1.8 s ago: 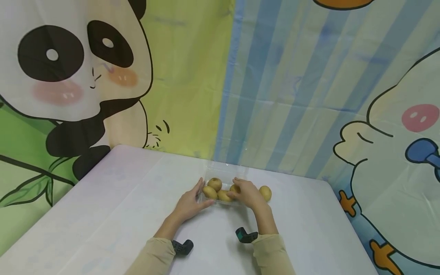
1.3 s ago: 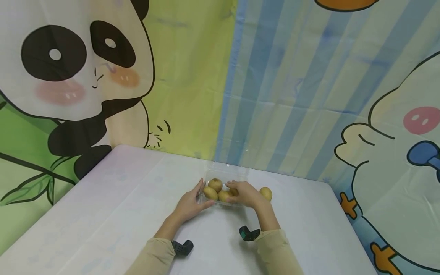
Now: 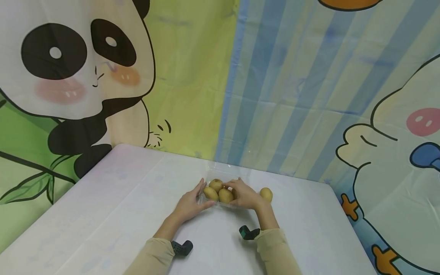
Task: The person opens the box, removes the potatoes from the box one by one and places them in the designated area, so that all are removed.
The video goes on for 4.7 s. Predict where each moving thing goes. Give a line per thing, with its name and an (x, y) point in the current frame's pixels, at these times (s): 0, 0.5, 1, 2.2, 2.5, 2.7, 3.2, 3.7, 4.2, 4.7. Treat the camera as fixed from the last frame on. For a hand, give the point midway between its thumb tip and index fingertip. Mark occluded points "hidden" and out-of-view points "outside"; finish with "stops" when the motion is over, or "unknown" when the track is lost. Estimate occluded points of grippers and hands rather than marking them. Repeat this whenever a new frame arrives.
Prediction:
yellow-brown potato: (225, 196) (227, 190) (231, 185) (240, 184) (245, 185) (249, 185) (259, 187) (267, 187) (274, 189) (278, 192)
right hand: (223, 196) (223, 191) (227, 186) (235, 184) (238, 186) (242, 186) (252, 185) (261, 184) (268, 186) (272, 188)

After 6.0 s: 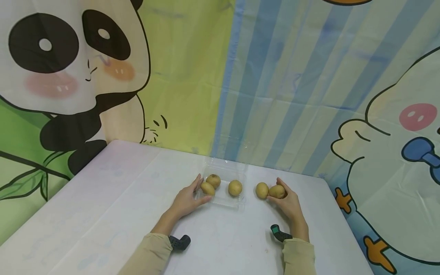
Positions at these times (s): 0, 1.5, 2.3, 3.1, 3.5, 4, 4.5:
right hand: (272, 188) (272, 189) (275, 188) (275, 192) (276, 192) (279, 186) (275, 178)

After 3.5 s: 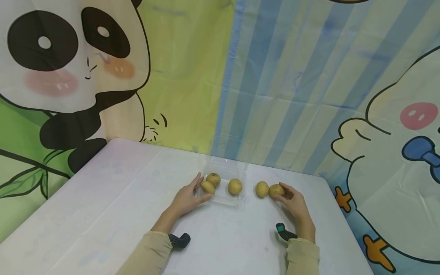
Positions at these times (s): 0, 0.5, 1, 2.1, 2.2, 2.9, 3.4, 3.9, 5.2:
right hand: (276, 191) (279, 185) (275, 177) (254, 173) (252, 174) (242, 176) (234, 179) (224, 181) (209, 187)

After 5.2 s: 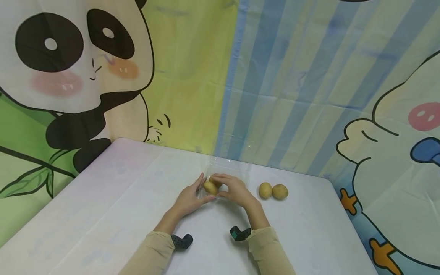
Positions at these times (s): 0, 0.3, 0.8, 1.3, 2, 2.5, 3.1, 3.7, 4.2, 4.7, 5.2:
oval yellow potato: (210, 187) (210, 187) (211, 188) (211, 188) (212, 188) (213, 188) (212, 189) (212, 189) (214, 187) (219, 184) (225, 184)
right hand: (212, 188) (210, 188) (207, 189) (207, 189) (208, 190) (209, 189) (209, 191) (210, 191) (212, 188) (216, 186) (222, 186)

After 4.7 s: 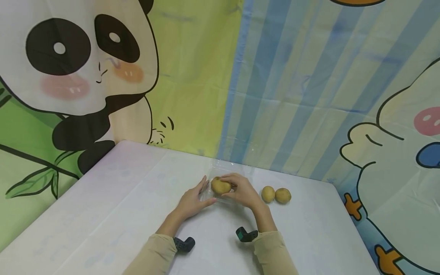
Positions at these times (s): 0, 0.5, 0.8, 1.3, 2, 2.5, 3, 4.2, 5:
oval yellow potato: (221, 186) (228, 187) (232, 188) (239, 191) (258, 185) (279, 183) (290, 188) (298, 193) (297, 197)
right hand: (219, 189) (225, 189) (229, 190) (237, 192) (258, 187) (278, 185) (288, 189) (298, 193) (297, 197)

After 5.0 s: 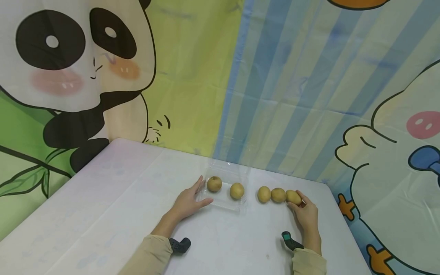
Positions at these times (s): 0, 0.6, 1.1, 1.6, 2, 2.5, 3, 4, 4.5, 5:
right hand: (292, 197) (293, 199) (293, 203) (293, 201) (298, 199) (287, 182) (260, 175) (222, 178) (221, 184) (229, 184)

